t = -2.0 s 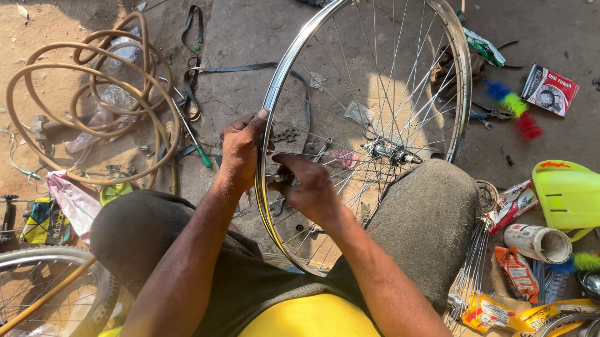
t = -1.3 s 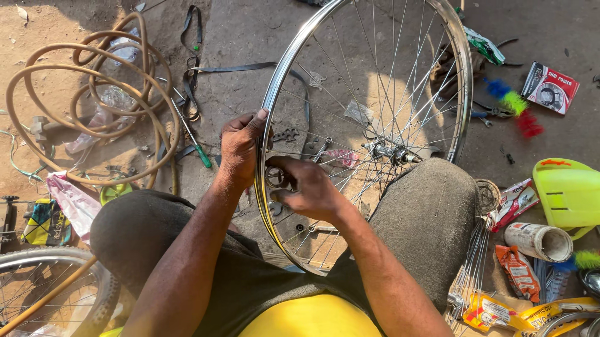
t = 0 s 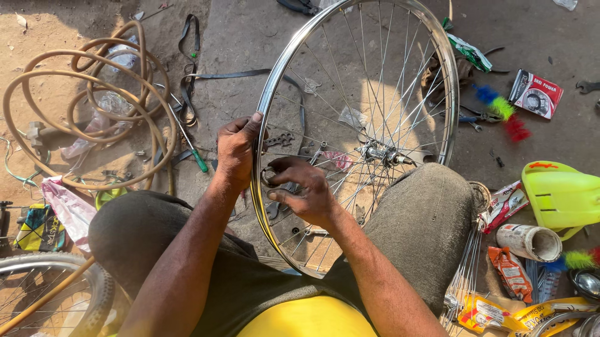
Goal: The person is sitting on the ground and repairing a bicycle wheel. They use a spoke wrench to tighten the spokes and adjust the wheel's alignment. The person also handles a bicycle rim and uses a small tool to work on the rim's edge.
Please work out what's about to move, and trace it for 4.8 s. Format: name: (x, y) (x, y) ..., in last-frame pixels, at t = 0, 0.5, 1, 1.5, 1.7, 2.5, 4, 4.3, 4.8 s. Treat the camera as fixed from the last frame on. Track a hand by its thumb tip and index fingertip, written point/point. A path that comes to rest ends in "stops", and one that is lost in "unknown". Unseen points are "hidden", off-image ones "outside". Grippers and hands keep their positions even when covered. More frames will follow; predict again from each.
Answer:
chrome spoked bicycle wheel without tire: (356, 136) (354, 136) (355, 135) (356, 136) (353, 136) (354, 138) (354, 140) (351, 147) (353, 140)
left hand: (258, 114)/(266, 129) (259, 116)/(265, 128) (258, 115)/(266, 130) (260, 114)/(267, 130) (261, 115)/(268, 129) (264, 118)/(271, 133) (268, 118)/(273, 133) (264, 122)/(270, 139) (256, 127)/(265, 146)
right hand: (267, 195)/(269, 179) (270, 194)/(274, 177) (268, 199)/(263, 179) (275, 181)/(280, 169) (271, 184)/(278, 172) (276, 184)/(277, 172) (277, 180)/(272, 170) (276, 192)/(280, 185) (272, 179)/(269, 169)

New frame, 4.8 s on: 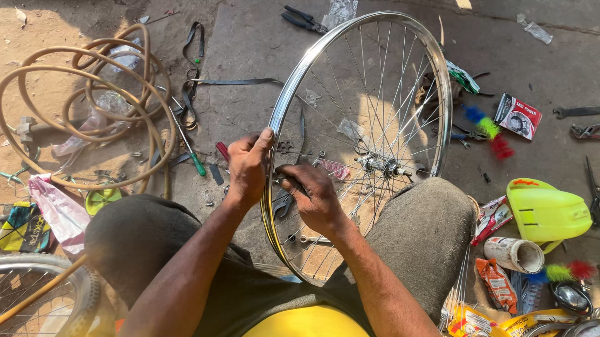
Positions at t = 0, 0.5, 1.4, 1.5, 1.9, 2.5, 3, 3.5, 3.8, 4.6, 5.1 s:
left hand: (264, 132)/(272, 151) (270, 126)/(275, 135) (270, 127)/(274, 136) (268, 127)/(273, 136) (268, 129)/(273, 138) (269, 128)/(273, 137) (270, 130)/(274, 138) (269, 130)/(274, 138) (267, 128)/(271, 137) (266, 129)/(272, 138) (264, 122)/(273, 129)
right hand: (279, 184)/(277, 174) (280, 179)/(285, 173) (281, 183)/(277, 176) (276, 193)/(277, 182) (274, 194)/(278, 184) (279, 181)/(280, 169) (286, 178)/(282, 168) (274, 191)/(283, 170) (281, 195)/(275, 182) (286, 195)/(292, 182) (276, 200)/(275, 186)

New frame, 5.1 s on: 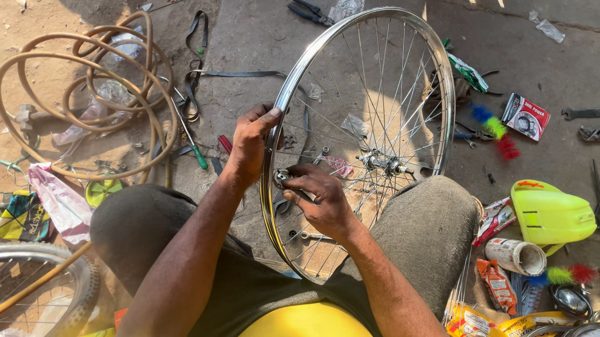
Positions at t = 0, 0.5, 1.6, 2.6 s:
small round metal spoke wrench: (281, 178) (286, 200) (279, 176) (286, 172)
left hand: (274, 113)/(282, 120) (272, 117)/(279, 127) (276, 118)/(281, 128) (277, 122)/(283, 133)
right hand: (284, 194)/(284, 181) (288, 214)/(288, 199) (283, 174)/(281, 164) (278, 187)/(288, 163)

